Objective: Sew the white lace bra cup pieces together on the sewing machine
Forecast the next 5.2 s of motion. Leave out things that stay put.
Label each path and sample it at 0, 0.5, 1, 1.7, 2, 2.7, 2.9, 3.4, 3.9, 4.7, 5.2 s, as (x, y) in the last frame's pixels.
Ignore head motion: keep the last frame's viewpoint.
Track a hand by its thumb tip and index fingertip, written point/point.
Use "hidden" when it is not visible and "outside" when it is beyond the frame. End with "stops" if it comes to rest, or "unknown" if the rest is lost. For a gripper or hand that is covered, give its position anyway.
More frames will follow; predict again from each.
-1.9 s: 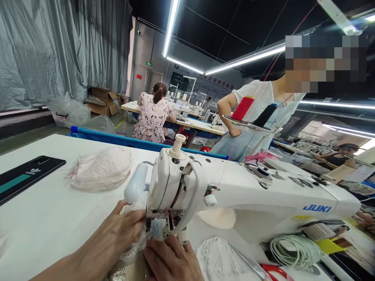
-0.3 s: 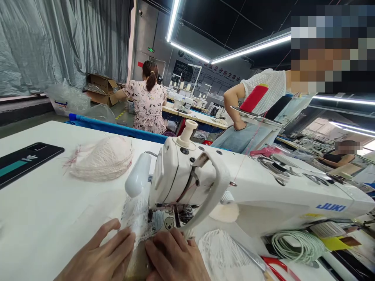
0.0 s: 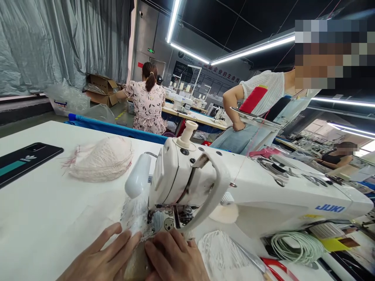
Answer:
white lace bra cup piece with mesh lining: (134, 220) (133, 218) (115, 259) hidden hidden hidden hidden hidden hidden hidden hidden
left hand: (132, 264)/(143, 252) (138, 236)/(142, 228) (110, 263)/(117, 271) unknown
right hand: (144, 266)/(149, 243) outside/(150, 239) outside/(146, 249) unknown

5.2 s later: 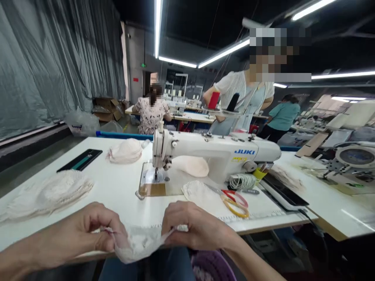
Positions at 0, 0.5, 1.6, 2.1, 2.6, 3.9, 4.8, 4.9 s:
white lace bra cup piece with mesh lining: (138, 242) hidden (136, 202) (137, 192) (142, 183) (137, 176) (139, 172) (139, 170)
right hand: (161, 246)/(164, 246) (162, 200)/(161, 202) (155, 200)/(160, 201) (161, 184)/(155, 183) (155, 187)/(153, 186) (162, 181)/(161, 186) (158, 184)/(159, 185) (156, 187)/(159, 183)

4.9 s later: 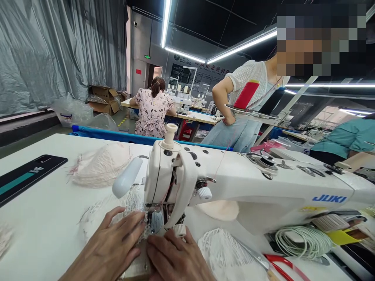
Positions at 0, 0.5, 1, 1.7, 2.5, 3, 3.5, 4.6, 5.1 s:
white lace bra cup piece with mesh lining: (114, 212) (118, 210) (117, 211) (117, 211) (118, 203) (145, 237) (179, 280) (221, 263) (221, 263)
white lace bra cup piece with mesh lining: (226, 254) (226, 254) (226, 254) (226, 254) (226, 254) (226, 254) outside outside outside
left hand: (138, 236)/(147, 232) (139, 233)/(149, 227) (137, 247)/(150, 238) (141, 247)/(151, 236) (141, 231)/(144, 216) unknown
right hand: (142, 272)/(150, 248) outside/(151, 244) (143, 280)/(148, 249) (143, 273)/(148, 248) (142, 273)/(150, 243) unknown

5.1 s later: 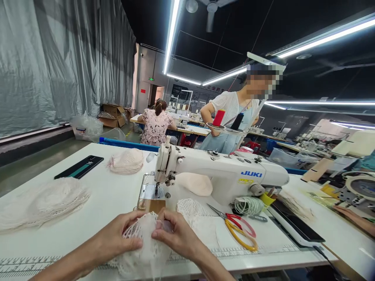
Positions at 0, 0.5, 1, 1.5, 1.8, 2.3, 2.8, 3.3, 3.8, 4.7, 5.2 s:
white lace bra cup piece with mesh lining: (142, 244) (147, 252) (152, 232) (151, 222) (153, 220) (154, 212) (157, 206) stops
left hand: (146, 244)/(153, 218) (152, 238)/(147, 242) (148, 216)/(140, 216) (146, 207)/(149, 207) (148, 200)/(154, 205) (151, 192)/(155, 197) (150, 202)/(163, 201) (148, 195)/(159, 198) (153, 203)/(158, 209) (154, 203)/(157, 215) (152, 205)/(158, 214)
right hand: (150, 235)/(161, 231) (151, 231)/(155, 227) (162, 210)/(163, 216) (159, 209)/(160, 209) (157, 213)/(159, 208) (158, 202)/(160, 194) (159, 215)/(161, 213) (161, 206)/(162, 208) (161, 208)/(160, 211) (161, 214)/(159, 222) (160, 215)/(159, 221)

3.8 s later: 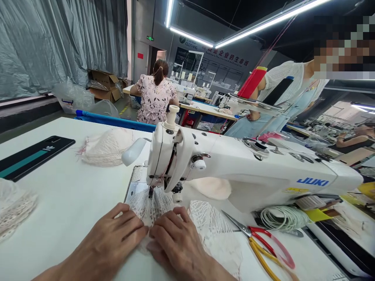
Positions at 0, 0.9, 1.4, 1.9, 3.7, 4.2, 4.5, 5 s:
white lace bra cup piece with mesh lining: (149, 216) (148, 216) (148, 216) (147, 204) (145, 184) (135, 200) (123, 219) (90, 267)
left hand: (139, 233)/(148, 235) (138, 240)/(145, 253) (135, 242)/(148, 246) (144, 221)/(152, 223) (140, 209)/(148, 207) (115, 225)/(129, 228) unknown
right hand: (152, 237)/(153, 237) (153, 247)/(150, 257) (151, 249)/(150, 259) (152, 250)/(151, 215) (162, 234)/(158, 206) (137, 254)/(153, 213) (150, 251)/(147, 253) (150, 256)/(142, 261)

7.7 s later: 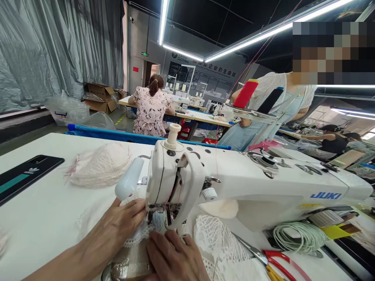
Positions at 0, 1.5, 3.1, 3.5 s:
white lace bra cup piece with mesh lining: (117, 222) (117, 209) hidden hidden
left hand: (148, 220)/(152, 212) (143, 233)/(152, 229) unknown

